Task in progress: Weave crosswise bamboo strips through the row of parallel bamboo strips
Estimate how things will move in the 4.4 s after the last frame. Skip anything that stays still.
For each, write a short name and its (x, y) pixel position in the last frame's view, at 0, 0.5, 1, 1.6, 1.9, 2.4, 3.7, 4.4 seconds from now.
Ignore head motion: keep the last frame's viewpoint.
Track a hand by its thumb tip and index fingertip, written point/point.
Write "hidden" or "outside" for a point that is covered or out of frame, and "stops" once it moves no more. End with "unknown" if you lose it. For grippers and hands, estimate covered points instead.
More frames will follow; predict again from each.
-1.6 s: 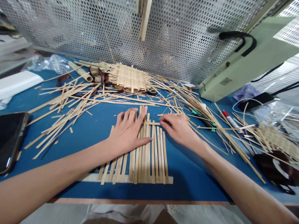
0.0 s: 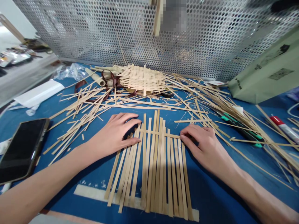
left hand: (141, 137)/(142, 123) (139, 135)/(136, 126) (138, 137)/(137, 128) (137, 136)/(140, 125) (137, 137)/(140, 125) (138, 138)/(140, 122) (136, 139)/(137, 133) (137, 143)/(133, 134)
right hand: (182, 134)/(181, 140) (183, 136)/(185, 144) (185, 136)/(186, 144) (189, 138)/(189, 146) (191, 140)/(192, 146) (191, 139)/(192, 146) (189, 139)/(190, 146) (189, 140)/(189, 145)

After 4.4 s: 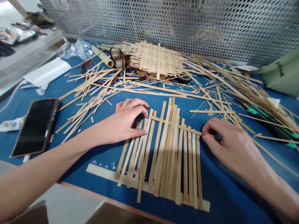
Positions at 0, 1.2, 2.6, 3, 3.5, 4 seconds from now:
flat bamboo strip: (145, 157) (141, 148) (144, 152) (148, 151) stops
flat bamboo strip: (130, 151) (131, 149) (132, 149) (136, 146) (133, 148) (134, 148)
left hand: (147, 131)/(144, 121) (147, 121)/(150, 109) (152, 124)/(155, 110) (153, 120)/(155, 105) (153, 125)/(154, 122) (153, 122)/(155, 109)

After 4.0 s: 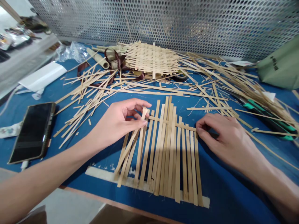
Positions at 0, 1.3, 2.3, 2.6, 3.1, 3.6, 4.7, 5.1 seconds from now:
thin bamboo weaving strip: (175, 124) (174, 125) (174, 128) (171, 130) (171, 130) (172, 128) (179, 129) (178, 128)
left hand: (149, 122)/(151, 108) (150, 123)/(149, 109) (149, 126)/(150, 96) (148, 124)/(147, 93) (151, 126)/(149, 95) (134, 119)/(140, 118) (154, 178)/(153, 143) (154, 177)/(152, 146)
right hand: (199, 127)/(200, 134) (200, 131)/(201, 134) (141, 111)/(141, 105) (132, 111)/(138, 107) (136, 115)/(139, 108) (143, 115)/(143, 116) (214, 140)/(211, 137) (211, 138)/(209, 137)

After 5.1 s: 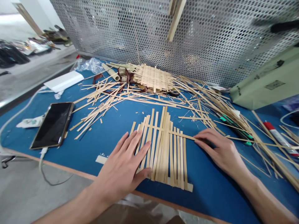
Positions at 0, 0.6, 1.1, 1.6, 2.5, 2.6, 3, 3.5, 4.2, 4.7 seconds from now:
thin bamboo weaving strip: (171, 132) (171, 134) (168, 133) (164, 131) (163, 132) (163, 132) (162, 133) (161, 134) (164, 136) (164, 136)
left hand: (151, 166)/(151, 143) (151, 166)/(151, 143) (151, 166)/(151, 143) (138, 158)/(142, 124) (133, 146)/(139, 123) (134, 148)/(140, 123) (134, 148)/(139, 121) (130, 153)/(140, 127) (151, 142)/(154, 114) (154, 138)/(158, 116)
right hand: (195, 140)/(194, 139) (195, 141)/(193, 140) (191, 139)/(190, 140) (188, 139)/(187, 139) (188, 139)/(186, 140) (188, 139)/(186, 139) (188, 140)/(186, 139) stops

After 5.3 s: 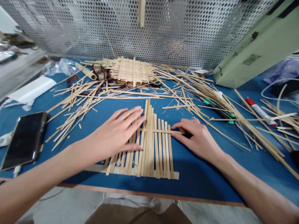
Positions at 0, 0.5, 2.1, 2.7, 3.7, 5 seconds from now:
left hand: (144, 149)/(146, 118) (153, 148)/(151, 136) (158, 172)/(157, 167) (156, 166)/(159, 139) (153, 172)/(158, 142) (154, 175)/(157, 144)
right hand: (173, 131)/(172, 131) (161, 116)/(156, 117) (172, 124)/(171, 127) (164, 122)/(159, 120) (164, 121)/(158, 121) (169, 160)/(161, 165)

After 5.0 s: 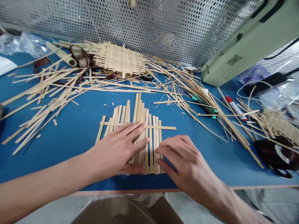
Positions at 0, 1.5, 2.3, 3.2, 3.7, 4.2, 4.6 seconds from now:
flat bamboo strip: (151, 143) (151, 141) (151, 136) (168, 130) (169, 122) (179, 129) (182, 126)
flat bamboo strip: (155, 144) (154, 142) (156, 136) (176, 149) (177, 140) stops
flat bamboo strip: (158, 145) (157, 144) (158, 143) (168, 137) (171, 136) (174, 122) (180, 119)
right hand: (160, 156)/(152, 161) (157, 165)/(155, 169) (158, 161)/(154, 159) (168, 142)/(167, 134) (178, 116)/(179, 115) (173, 114)/(168, 108) (175, 110)/(171, 108)

